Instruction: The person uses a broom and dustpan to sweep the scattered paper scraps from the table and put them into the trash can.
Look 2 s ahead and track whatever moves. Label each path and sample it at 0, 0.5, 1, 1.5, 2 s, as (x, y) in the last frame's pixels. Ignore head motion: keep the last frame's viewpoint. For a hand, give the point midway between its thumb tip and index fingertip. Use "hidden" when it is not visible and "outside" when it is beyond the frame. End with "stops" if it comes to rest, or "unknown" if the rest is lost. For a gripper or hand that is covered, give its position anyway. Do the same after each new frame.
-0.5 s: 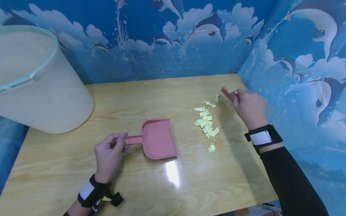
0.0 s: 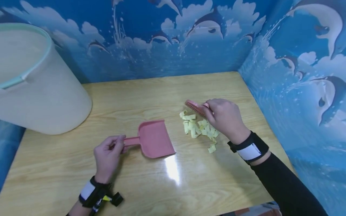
pink plastic dustpan: (155, 139) (157, 139) (159, 141) stops
small pink hand broom: (197, 109) (180, 118) (203, 126) (178, 129) (189, 135)
yellow paper scraps: (199, 127) (188, 131) (188, 138) (163, 142) (163, 144)
left hand: (123, 137) (127, 136) (128, 137) (131, 139) (129, 140)
right hand: (205, 108) (185, 121) (208, 120) (188, 127) (197, 130)

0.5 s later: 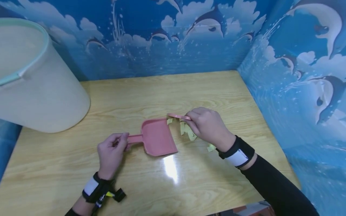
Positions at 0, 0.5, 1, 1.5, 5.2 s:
pink plastic dustpan: (157, 137) (158, 139) (162, 141) (160, 141) (118, 115)
small pink hand broom: (180, 117) (203, 125) (178, 128) (189, 133) (220, 130)
yellow paper scraps: (188, 130) (188, 136) (163, 141) (163, 143) (205, 133)
left hand: (126, 135) (127, 136) (131, 138) (129, 139) (74, 120)
right hand: (185, 120) (209, 119) (188, 126) (197, 129) (235, 128)

